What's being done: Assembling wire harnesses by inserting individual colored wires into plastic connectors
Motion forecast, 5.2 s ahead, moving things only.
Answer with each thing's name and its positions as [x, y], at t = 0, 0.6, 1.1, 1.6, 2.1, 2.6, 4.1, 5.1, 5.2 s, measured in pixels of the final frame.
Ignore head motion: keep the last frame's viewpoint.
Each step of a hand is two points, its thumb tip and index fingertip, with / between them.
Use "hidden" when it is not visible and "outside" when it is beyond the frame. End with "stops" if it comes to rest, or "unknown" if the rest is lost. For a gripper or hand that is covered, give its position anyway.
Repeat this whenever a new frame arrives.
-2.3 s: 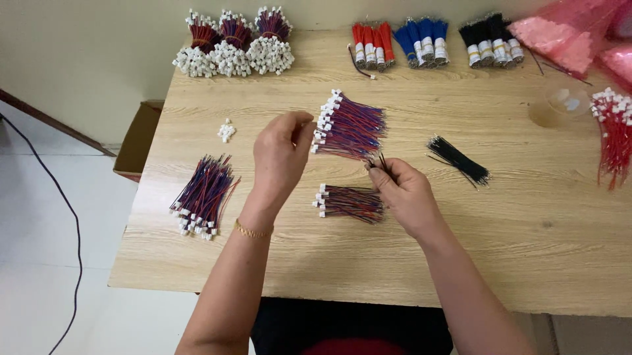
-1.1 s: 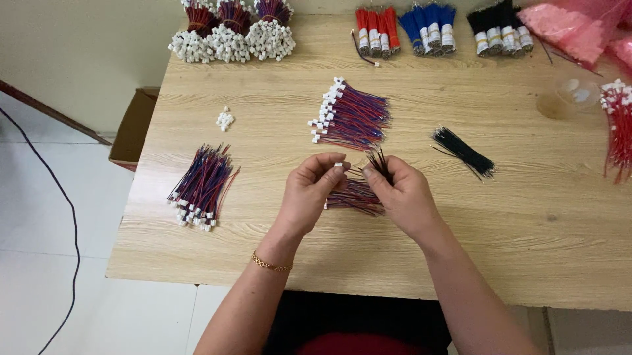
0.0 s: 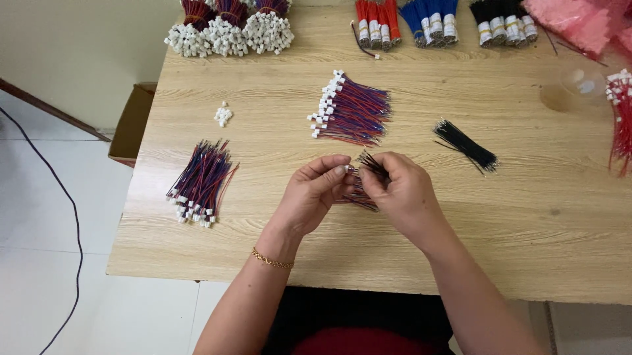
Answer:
small bunch of black wires: [376, 169] [370, 172] [415, 142] [381, 155] [374, 168] [379, 168] [388, 148] [382, 168] [381, 170]
white connector with red and blue wires: hidden hidden hidden [335, 139] [353, 165] [358, 171] hidden hidden hidden
white connector with red and blue wires: hidden hidden hidden hidden hidden hidden [341, 139] [357, 169] [357, 171]
left hand: [341, 170]/[346, 161] [349, 173]/[352, 166] [312, 151]/[312, 145] [314, 138]/[306, 132] [345, 164]/[345, 156] [345, 168]/[351, 163] [322, 136]/[319, 130] [340, 168]/[344, 157] [342, 169]/[345, 159]
right hand: [363, 172]/[366, 168] [358, 172]/[362, 170] [401, 137]/[388, 139] [371, 156]/[370, 160] [357, 167]/[356, 167] [362, 172]/[361, 171] [386, 148]/[383, 157] [367, 168]/[369, 164] [367, 173]/[367, 168]

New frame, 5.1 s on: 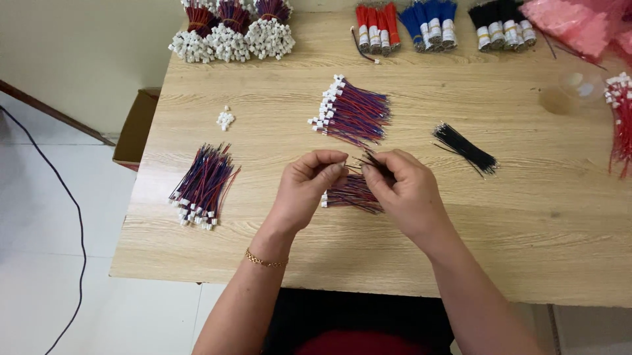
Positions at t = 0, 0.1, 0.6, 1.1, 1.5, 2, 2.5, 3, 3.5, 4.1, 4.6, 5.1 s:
small bunch of black wires: [380, 168] [379, 169] [375, 171] [370, 172] [368, 171] [362, 173] [423, 137] [388, 163] [389, 161] [386, 167] [357, 175] [361, 169]
white connector with red and blue wires: [355, 169] [356, 170] [355, 173] [350, 172] [350, 173] [351, 174] [389, 170] [383, 170] [381, 168] [381, 172] [346, 187] hidden
white connector with red and blue wires: hidden hidden hidden hidden hidden hidden hidden [335, 134] [331, 144] [345, 153] [342, 150] [347, 168]
left hand: [340, 168]/[343, 157] [341, 169]/[344, 159] [341, 172]/[345, 164] [341, 172]/[342, 157] [342, 173]/[341, 155] [346, 174]/[344, 160] [313, 150]/[313, 141] [318, 133]/[314, 127] [307, 145]/[305, 137] [320, 155]/[318, 149] [314, 152]/[314, 145] [340, 169]/[340, 163]
right hand: [365, 167]/[367, 163] [365, 172]/[365, 167] [364, 172]/[363, 173] [358, 174]/[362, 178] [357, 172]/[363, 178] [356, 174]/[358, 178] [404, 130]/[399, 140] [384, 173]/[386, 162] [384, 171]/[386, 164] [381, 177]/[386, 168] [348, 177]/[349, 170] [354, 169]/[353, 170]

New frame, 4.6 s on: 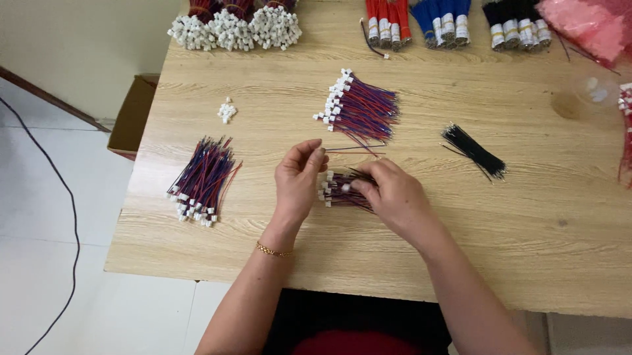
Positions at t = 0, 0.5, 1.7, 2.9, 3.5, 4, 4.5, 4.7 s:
small bunch of black wires: [365, 177] [370, 172] [377, 174] [387, 157] [384, 173] [390, 170] [381, 172] [382, 172]
white connector with red and blue wires: [350, 150] [355, 169] [362, 177] hidden hidden hidden hidden hidden
white connector with red and blue wires: hidden hidden hidden [350, 133] [367, 167] [366, 171] stops
left hand: [320, 151]/[320, 143] [348, 171]/[348, 164] [349, 176]/[354, 168] [332, 134]/[330, 132] [358, 169]/[358, 159] [351, 167]/[355, 162] [347, 170]/[352, 161] [348, 172]/[353, 163]
right hand: [356, 179]/[357, 171] [364, 171]/[362, 172] [362, 181]/[365, 179] [379, 155]/[377, 160] [367, 172]/[366, 169] [376, 168]/[375, 168] [371, 174]/[372, 172] [370, 173]/[373, 171]

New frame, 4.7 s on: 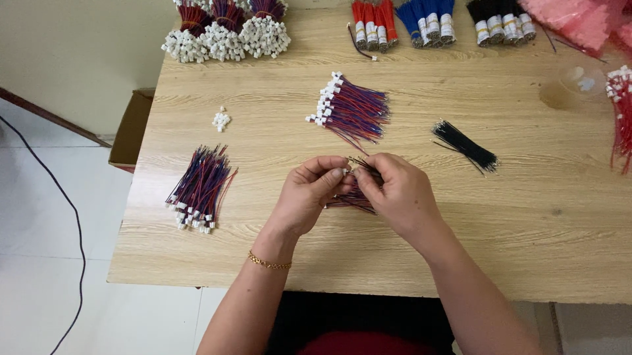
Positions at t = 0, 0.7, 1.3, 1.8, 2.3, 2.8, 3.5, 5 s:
small bunch of black wires: [370, 171] [363, 169] [391, 148] [389, 153] [383, 172] [379, 172] [377, 169] [367, 170]
white connector with red and blue wires: hidden hidden [343, 134] [343, 135] [359, 169] [355, 175] stops
left hand: [339, 172]/[344, 163] [345, 173]/[347, 164] [324, 126]/[321, 118] [317, 135]/[316, 125] [344, 166]/[346, 158] [345, 171]/[347, 169] stops
right hand: [359, 172]/[362, 170] [353, 169]/[359, 172] [383, 145]/[382, 157] [372, 154]/[371, 152] [364, 174]/[361, 174] [357, 176]/[359, 175] [366, 166]/[363, 167] [355, 171]/[361, 174]

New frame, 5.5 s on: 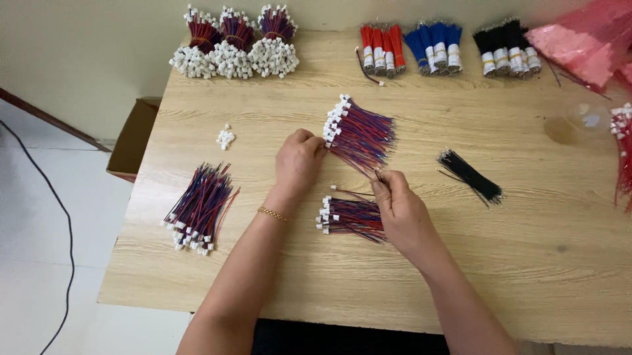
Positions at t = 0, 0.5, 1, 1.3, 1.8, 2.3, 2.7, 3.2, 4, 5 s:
small bunch of black wires: [382, 181] [382, 191] [386, 209] [384, 208] [380, 207] [376, 209] [369, 202] [396, 181] [397, 198] [381, 209]
white connector with red and blue wires: [346, 160] [339, 157] [362, 203] [361, 204] [357, 203] [358, 205] [358, 204] hidden hidden hidden
white connector with red and blue wires: hidden hidden hidden hidden hidden hidden hidden [342, 154] [326, 159] [359, 207]
left hand: [324, 150]/[322, 143] [317, 158]/[318, 150] [348, 195]/[350, 193] [347, 198]/[351, 190] [340, 197]/[345, 190] [344, 201]/[349, 194] [346, 200]/[349, 194] [321, 152]/[317, 143] [303, 164]/[309, 156] [346, 208]/[349, 197]
right hand: [374, 186]/[374, 185] [367, 191]/[366, 187] [369, 205]/[369, 203] [368, 205]/[369, 202] [368, 205]/[369, 202] [365, 207]/[370, 208] [360, 202]/[368, 206] [396, 181]/[393, 184] [380, 199]/[380, 198] [368, 211]/[371, 213]

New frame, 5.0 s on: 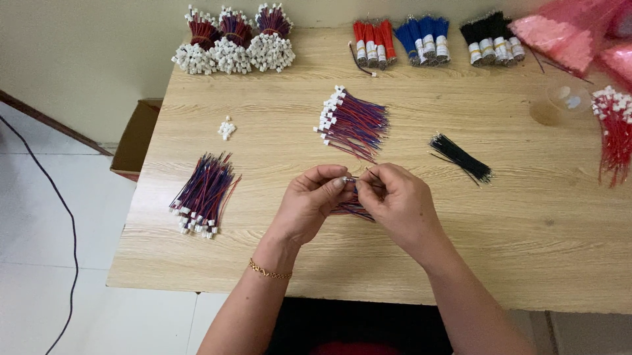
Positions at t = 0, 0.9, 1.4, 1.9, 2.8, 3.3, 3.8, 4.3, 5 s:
small bunch of black wires: [374, 179] [386, 166] [388, 169] [382, 174] [369, 185] [367, 184] hidden hidden hidden
white connector with red and blue wires: hidden hidden [349, 149] [342, 163] [353, 182] [359, 184] [357, 183] [356, 178] hidden
small bunch of black wires: hidden hidden hidden hidden hidden hidden [445, 146] [449, 144] [504, 134]
left hand: [342, 184]/[345, 174] [325, 171]/[330, 164] [330, 147]/[329, 143] [320, 161]/[320, 155] [341, 184]/[342, 174] [352, 187]/[352, 178] [330, 183]/[334, 172] [334, 180]/[337, 170] [472, 203]/[471, 156]
right hand: [362, 183]/[365, 184] [379, 163]/[370, 164] [372, 167]/[372, 166] [368, 174]/[366, 170] [359, 183]/[363, 187] [358, 183]/[364, 186] [435, 157]/[448, 142] [452, 149]/[461, 149] [504, 139]/[499, 134]

